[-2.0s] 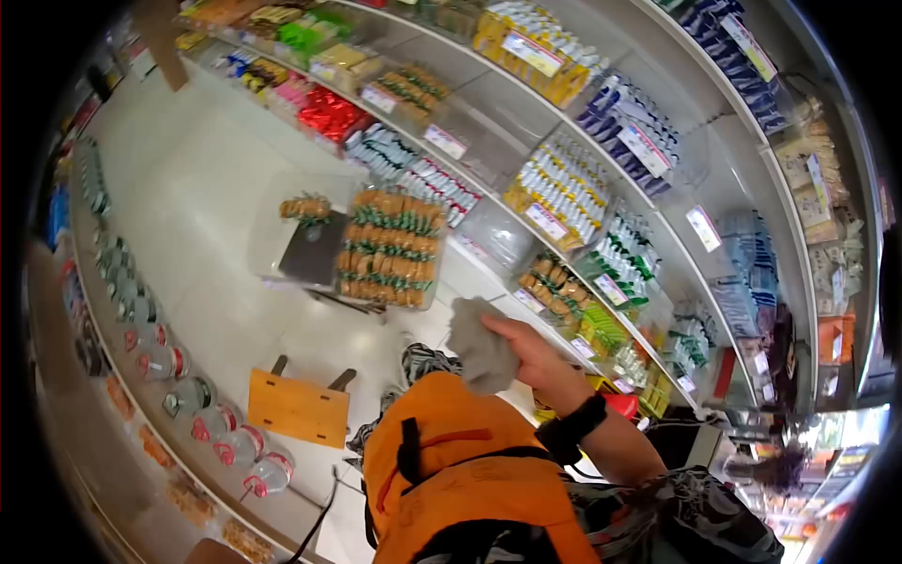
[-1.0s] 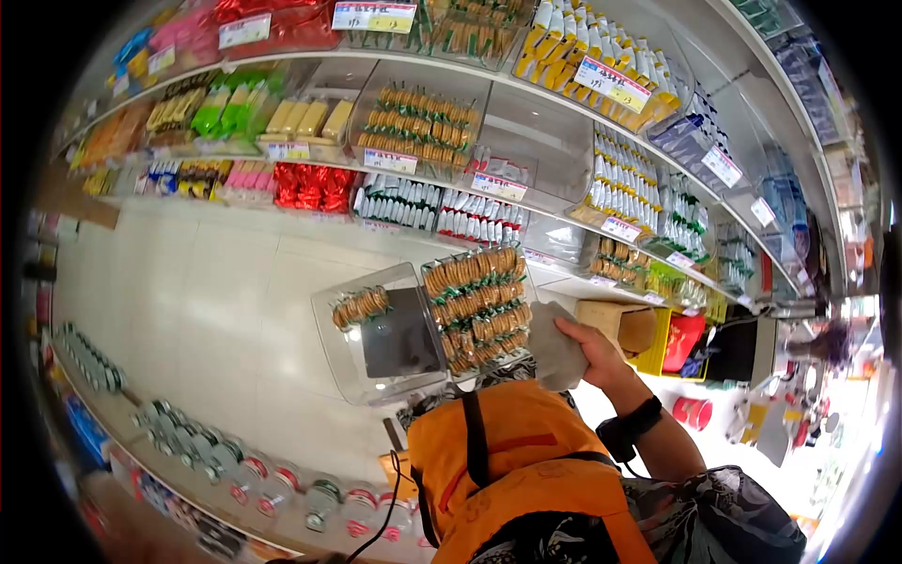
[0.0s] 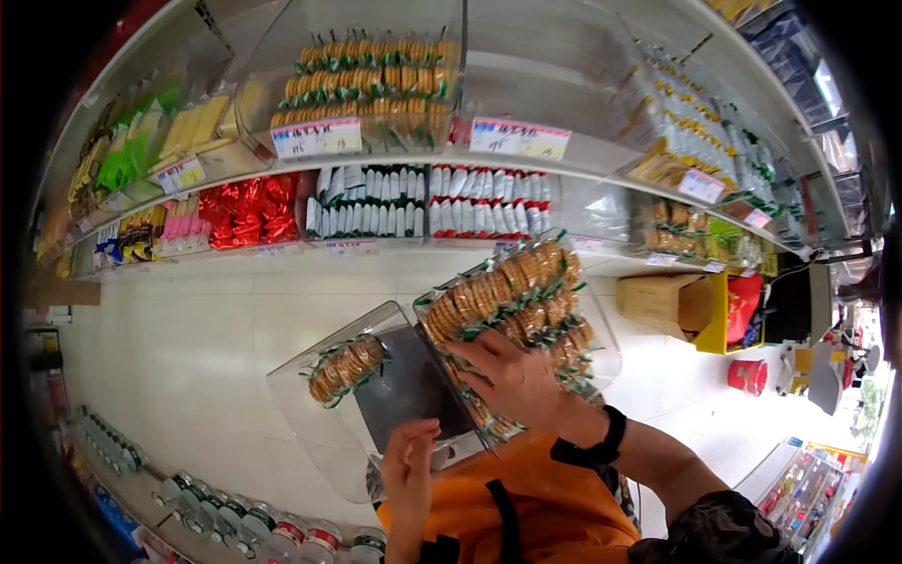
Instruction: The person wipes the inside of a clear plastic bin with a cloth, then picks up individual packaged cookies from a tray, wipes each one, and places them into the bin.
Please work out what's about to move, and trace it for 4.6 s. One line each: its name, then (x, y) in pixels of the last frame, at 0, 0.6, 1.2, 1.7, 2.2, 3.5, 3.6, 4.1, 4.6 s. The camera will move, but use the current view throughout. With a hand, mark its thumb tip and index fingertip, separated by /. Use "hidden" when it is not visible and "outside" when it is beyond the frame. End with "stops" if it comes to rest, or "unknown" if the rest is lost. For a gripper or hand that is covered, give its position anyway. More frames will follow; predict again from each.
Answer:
grey cloth: (549, 390) (499, 410) (555, 496) (528, 530) (503, 522) (519, 518) (518, 515) (521, 515) (516, 523)
cookie in clear and green wrapper: hidden (463, 374) (527, 479) (456, 528) (488, 537) (496, 505) (494, 503) (475, 505) (475, 514)
left hand: (426, 435)/(431, 425) (465, 482)/(465, 464) (479, 534)/(472, 510) (454, 531)/(449, 505) (466, 538)/(487, 504) (475, 521)/(484, 498) (481, 519)/(479, 502) (448, 518)/(449, 505) (450, 528)/(449, 519)
right hand: (469, 373)/(456, 346) (488, 380)/(492, 376) (557, 478)/(555, 473) (540, 515)/(539, 507) (491, 537)/(480, 535) (497, 515)/(494, 492) (497, 511)/(495, 487) (505, 502)/(495, 492) (502, 507)/(493, 502)

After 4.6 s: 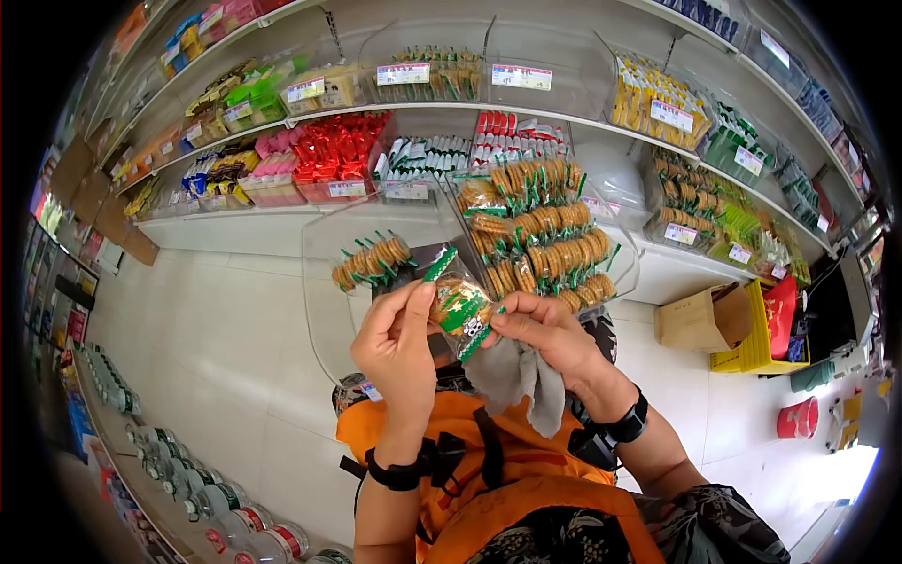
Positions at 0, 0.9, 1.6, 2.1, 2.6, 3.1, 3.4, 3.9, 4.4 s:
grey cloth: (519, 378) (550, 315) (573, 303) (573, 302) (546, 358) (549, 270) (577, 298) (539, 357) (491, 252)
cookie in clear and green wrapper: (459, 305) (480, 287) (501, 287) (505, 289) (427, 302) (409, 324) (435, 309) (452, 310) (444, 302)
cookie in clear and green wrapper: (478, 195) (478, 195) (478, 195) (478, 195) (478, 195) (505, 211) (519, 235) (480, 294) (449, 332)
left hand: (421, 288)/(424, 285) (462, 318)/(451, 318) (487, 325)/(487, 326) (491, 326)/(493, 327) (419, 302)/(427, 289) (397, 306)/(420, 310) (425, 294)/(454, 283) (471, 299)/(472, 286) (484, 318)/(469, 303)
right hand: (498, 317)/(488, 324) (507, 253)/(508, 249) (512, 246)/(510, 237) (513, 251)/(507, 243) (478, 310)/(475, 295) (518, 218)/(525, 206) (539, 232)/(533, 235) (503, 297)/(496, 285) (475, 331)/(463, 316)

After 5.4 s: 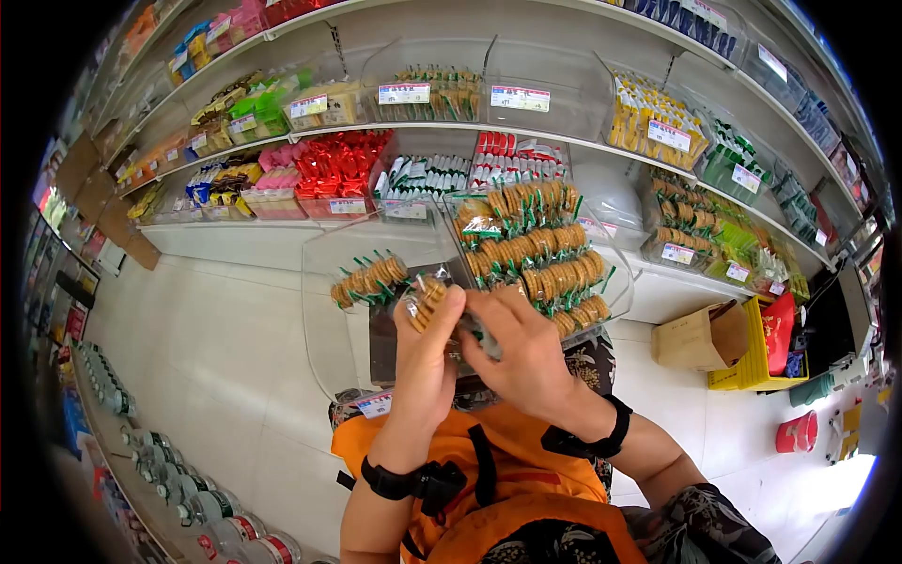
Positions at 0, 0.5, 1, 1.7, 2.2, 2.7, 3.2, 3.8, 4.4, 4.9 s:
grey cloth: (486, 327) hidden hidden hidden hidden (524, 379) (527, 380) (523, 384) (537, 306) (548, 203)
cookie in clear and green wrapper: (419, 309) (419, 353) (438, 278) hidden hidden hidden (418, 256) stops
cookie in clear and green wrapper: (431, 299) (436, 346) (455, 280) (427, 255) stops
cookie in clear and green wrapper: (479, 221) (479, 221) (479, 221) (479, 221) (479, 221) (479, 221) (479, 221) (480, 216) (478, 209) (499, 233)
left hand: (453, 295)/(434, 280) (429, 312)/(441, 319) (456, 254)/(412, 258) (426, 250)/(403, 247) (422, 258)/(423, 245) (412, 274)/(426, 264) (379, 318)/(378, 310) (486, 222)/(480, 194) (484, 209)/(487, 193) (521, 236)/(537, 244)
right hand: (470, 334)/(469, 295) (438, 380)/(446, 322) (452, 310)/(467, 269) (446, 358)/(452, 342) (443, 371)/(449, 358) (459, 376)/(457, 371) (461, 377)/(459, 373) (455, 377)/(457, 374) (449, 371)/(452, 358) (524, 270)/(523, 236)

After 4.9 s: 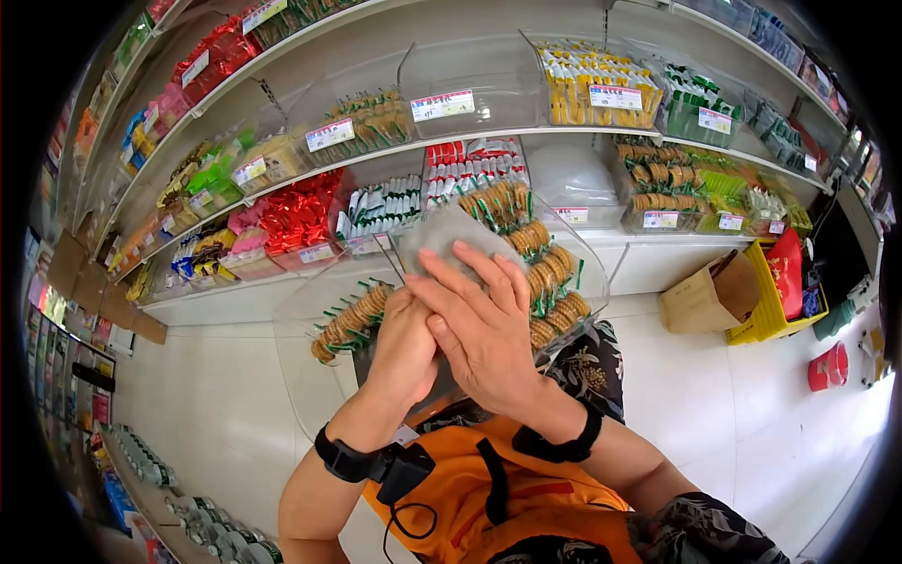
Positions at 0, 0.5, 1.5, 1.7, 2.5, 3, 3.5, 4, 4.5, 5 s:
grey cloth: (451, 234) (495, 321) (490, 374) (489, 374) (493, 378) (504, 363) (503, 386) (487, 402) (477, 311) (493, 395)
cookie in clear and green wrapper: (435, 265) (460, 309) (392, 296) (389, 292) hidden hidden (389, 287) stops
cookie in clear and green wrapper: hidden (411, 262) (411, 262) (411, 262) (434, 225) (429, 220) (478, 328) (456, 327) (437, 338) (454, 334)
left hand: (437, 274)/(461, 275) (424, 293)/(453, 305) (384, 302)/(396, 292) (383, 303)/(395, 286) (442, 231)/(427, 230) (417, 221)/(412, 215) (471, 341)/(462, 305) (430, 328)/(448, 313) (435, 337)/(450, 320) (410, 334)/(433, 313)
right hand: (441, 315)/(430, 281) (508, 275)/(489, 256) (502, 351)/(492, 338) (501, 350)/(490, 338) (497, 356)/(489, 342) (526, 332)/(516, 318) (506, 346)/(508, 333) (511, 335)/(499, 335) (461, 366)/(439, 345) (500, 326)/(490, 304)

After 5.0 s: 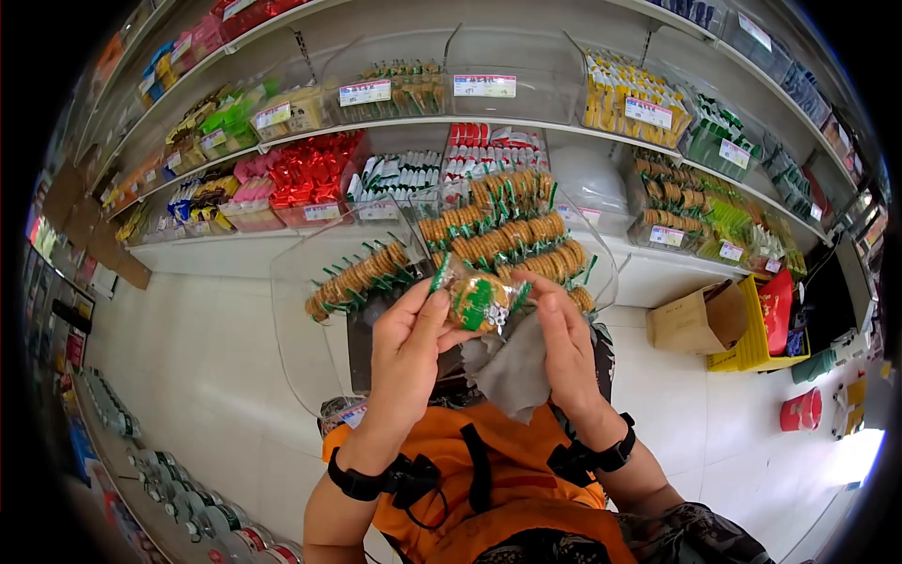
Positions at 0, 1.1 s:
cookie in clear and green wrapper: (479, 300) (407, 324)
left hand: (443, 290)/(464, 274) (420, 329)/(403, 340)
right hand: (532, 296)/(521, 275) (433, 370)/(429, 354)

